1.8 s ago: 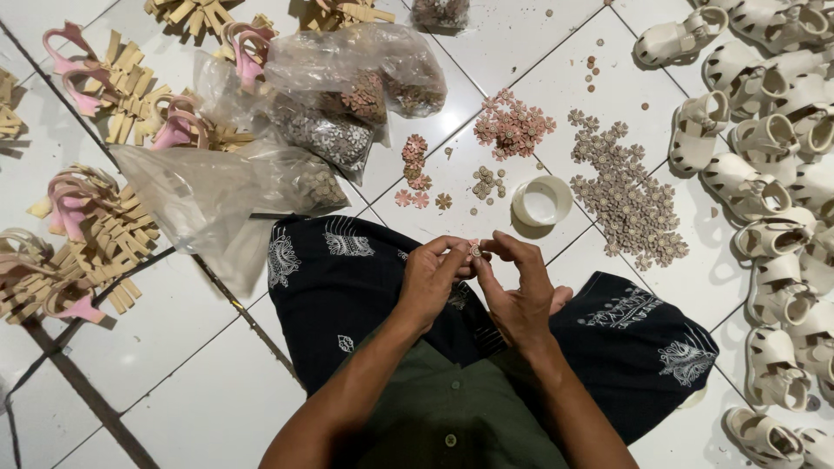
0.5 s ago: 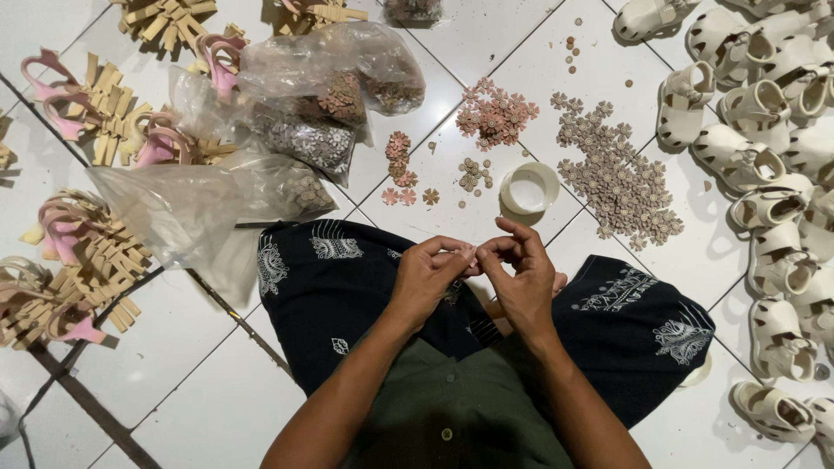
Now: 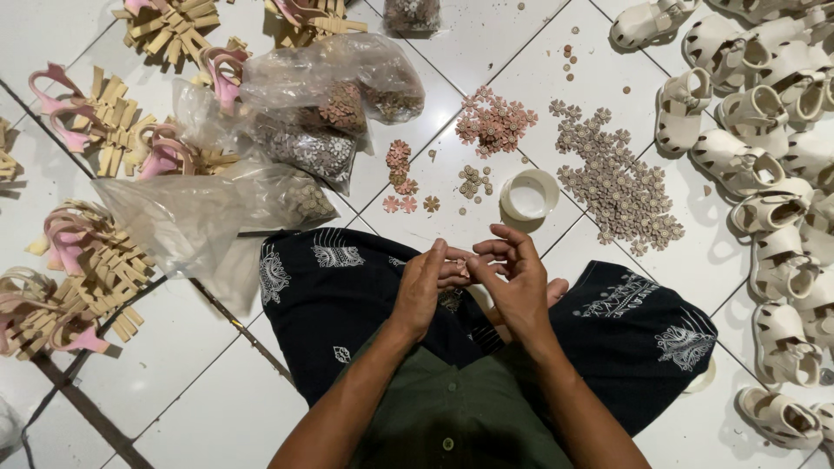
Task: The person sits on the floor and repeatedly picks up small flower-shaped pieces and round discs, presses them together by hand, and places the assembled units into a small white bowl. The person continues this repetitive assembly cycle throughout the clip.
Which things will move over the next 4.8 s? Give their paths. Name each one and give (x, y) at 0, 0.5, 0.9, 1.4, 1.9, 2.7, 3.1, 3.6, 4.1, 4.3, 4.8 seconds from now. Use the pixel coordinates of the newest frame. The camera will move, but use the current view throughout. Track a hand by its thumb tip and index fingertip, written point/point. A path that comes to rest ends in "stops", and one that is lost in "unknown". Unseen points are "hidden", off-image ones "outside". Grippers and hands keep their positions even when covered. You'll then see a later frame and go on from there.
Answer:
pink flower cutout: (465, 267) (475, 272) (467, 268) (467, 268) (511, 171) hidden hidden hidden hidden hidden hidden
pink flower cutout: (431, 203) (431, 203) (431, 203) (431, 203) (431, 203) (431, 203) (432, 206) (444, 250) (446, 246) (439, 250) (448, 248)
small beige disc: hidden hidden (467, 267) (467, 267) (511, 171) hidden hidden hidden hidden hidden hidden
left hand: (437, 242)/(471, 258) (470, 264)/(474, 264) (441, 247)/(469, 262) (438, 245)/(469, 261) (441, 255)/(441, 249) (416, 240)/(423, 252) (418, 243)/(422, 248) (439, 238)/(450, 249) (438, 249)/(441, 245) stops
right hand: (476, 260)/(492, 228) (491, 261)/(499, 237) (480, 263)/(494, 235) (482, 262)/(497, 231) (522, 163)/(541, 141) (493, 174)/(500, 163) (437, 207)/(442, 178) (460, 255)/(457, 221) (504, 214)/(525, 194) (502, 215)/(521, 198) (517, 226)/(531, 221)

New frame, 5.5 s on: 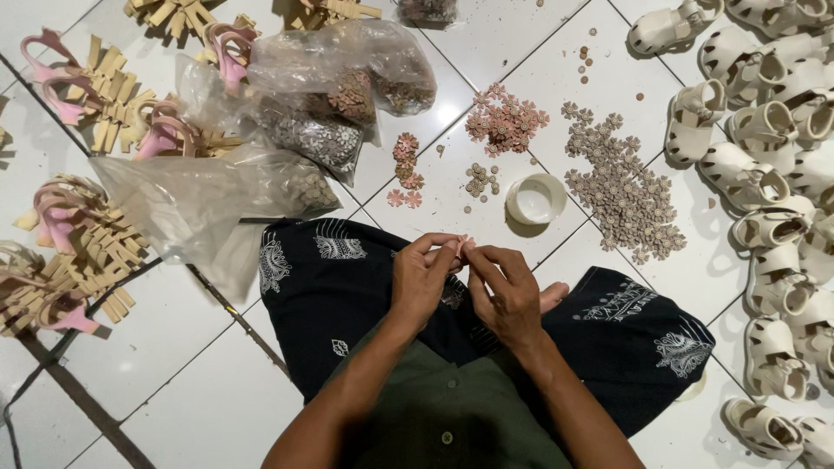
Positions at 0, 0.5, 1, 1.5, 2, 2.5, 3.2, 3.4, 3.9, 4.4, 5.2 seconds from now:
pink flower cutout: (465, 244) (470, 245) (456, 245) (433, 246) (448, 245) (463, 247) (471, 252) (470, 253) (477, 256) (474, 260) (482, 274)
small beige disc: hidden hidden hidden hidden (485, 228) (477, 247) (471, 252) (470, 253) (477, 256) (475, 260) hidden
left hand: (454, 244)/(463, 241) (459, 247)/(466, 243) (446, 242)/(454, 241) (422, 244)/(430, 243) (436, 242)/(444, 242) (452, 243)/(460, 243) (460, 247)/(470, 246) (461, 248)/(471, 246) (464, 249)/(477, 250) (456, 244)/(478, 252) (479, 267)/(482, 263)
right hand: (472, 268)/(465, 244) (473, 270)/(467, 243) (511, 254)/(524, 231) (470, 211)/(466, 190) (491, 232)/(498, 212) (481, 255)/(499, 230) (486, 260)/(502, 234) (475, 262)/(492, 234) (490, 253)/(507, 221) (488, 259)/(509, 225) (511, 262)/(518, 238)

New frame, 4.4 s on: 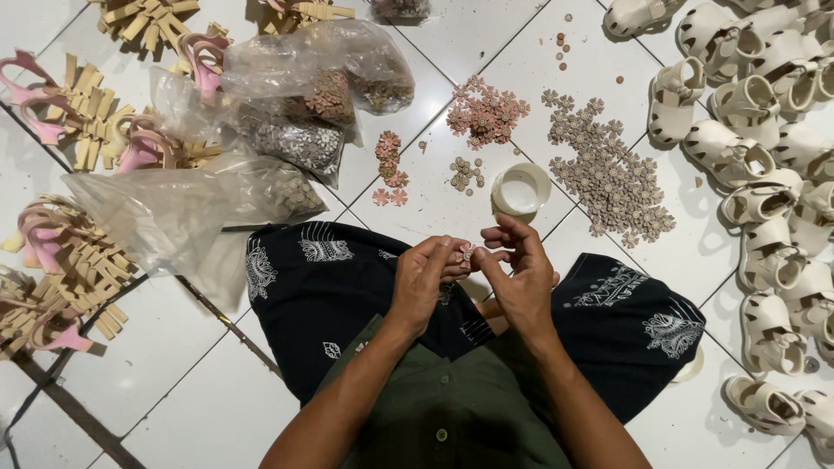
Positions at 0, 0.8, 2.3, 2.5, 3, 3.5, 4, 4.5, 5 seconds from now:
pink flower cutout: (464, 254) (473, 268) (517, 152) (521, 135) hidden hidden hidden hidden hidden
pink flower cutout: (399, 197) (399, 197) (399, 197) (399, 197) (399, 197) (399, 197) (396, 198) (440, 259) (441, 261)
small beige disc: (465, 254) hidden (517, 152) hidden hidden hidden hidden hidden hidden
left hand: (446, 239)/(469, 246) (470, 261)/(474, 257) (444, 269)/(445, 261) (432, 268)/(432, 273) (423, 245)/(423, 254) (399, 236)/(405, 234) (376, 241)/(384, 242) (438, 254)/(439, 252) (433, 254)/(438, 252)
right hand: (479, 252)/(497, 217) (502, 254)/(508, 230) (523, 142)/(541, 122) (517, 122)/(532, 101) (469, 181)/(473, 167) (419, 194)/(430, 163) (393, 214)/(397, 176) (444, 261)/(454, 221) (505, 215)/(522, 191)

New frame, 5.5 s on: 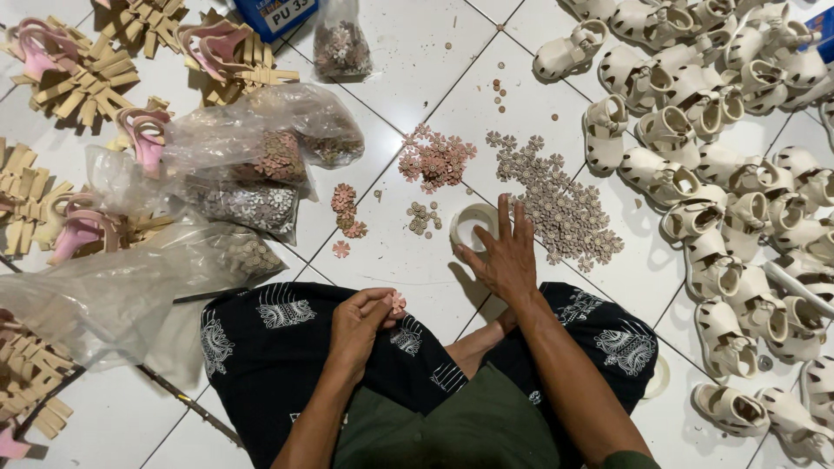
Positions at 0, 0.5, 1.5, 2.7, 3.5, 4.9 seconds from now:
pink flower cutout: (396, 304) (402, 298) (419, 282) (390, 281) (409, 287) (411, 282)
left hand: (390, 297)/(396, 292) (391, 289)/(400, 289) (411, 280)/(421, 278) (379, 280)/(391, 279) (396, 280)/(406, 279) (399, 279)/(410, 277)
right hand: (454, 246)/(472, 225) (461, 247)/(481, 239) (431, 304)/(419, 279) (427, 224)/(427, 212) (441, 289)/(457, 250) (445, 280)/(456, 253)

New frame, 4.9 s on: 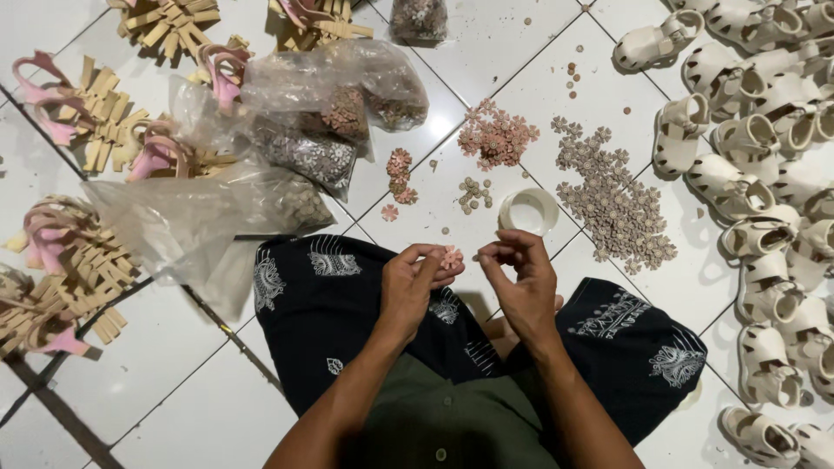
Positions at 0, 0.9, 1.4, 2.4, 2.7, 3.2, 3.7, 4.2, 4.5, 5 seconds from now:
pink flower cutout: (451, 257) (459, 262) (460, 263) (465, 275) (458, 275) (466, 276) (471, 274) (474, 280) (473, 282) (486, 228)
small beige disc: (476, 258) (460, 261) (461, 263) (460, 271) (459, 273) (466, 276) (473, 274) (474, 280) (479, 260) (486, 228)
left hand: (438, 252)/(448, 252) (448, 257)/(458, 257) (451, 260)/(463, 260) (458, 269)/(465, 268) (435, 256)/(463, 267) (459, 268)/(470, 269) (464, 268)/(472, 266) (465, 272)/(473, 271) (469, 279)/(474, 275) (462, 273)/(443, 242)
right hand: (484, 260)/(499, 235) (464, 275)/(483, 245) (465, 275)/(484, 245) (478, 274)/(491, 245) (471, 276)/(484, 245) (479, 272)/(493, 243) (486, 269)/(496, 243) (488, 275)/(501, 249) (485, 280)/(497, 252) (498, 229)/(513, 207)

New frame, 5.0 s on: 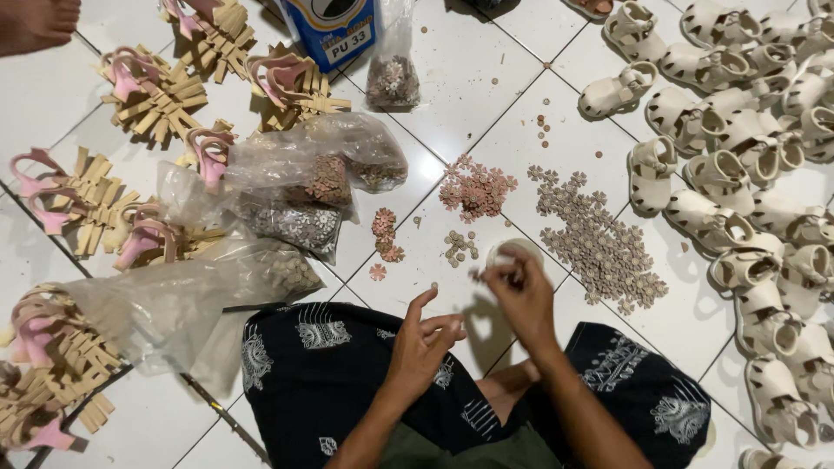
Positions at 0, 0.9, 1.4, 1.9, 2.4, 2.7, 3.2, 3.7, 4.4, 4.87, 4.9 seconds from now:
small pile of beige discs: (460, 248) (460, 248) (460, 248) (460, 248) (460, 248) (460, 248) (460, 248) hidden hidden (434, 268) (433, 269)
left hand: (456, 323)/(436, 292) (419, 311)/(429, 298) (434, 306)/(444, 294) (406, 257)/(420, 271) (414, 261)/(433, 274) (423, 284)/(422, 279) (415, 283)/(414, 284) (414, 281)/(423, 278) (422, 294)/(419, 286) (420, 289)/(423, 278) (419, 290)/(422, 276)
right hand: (489, 276)/(501, 252) (516, 240)/(518, 227) (465, 290)/(461, 265) (419, 338)/(423, 277) (457, 328)/(451, 273) (403, 353)/(425, 285) (418, 341)/(438, 286) (429, 248)/(458, 203) (421, 252)/(421, 210) (438, 290)/(447, 255) (440, 292)/(447, 259)

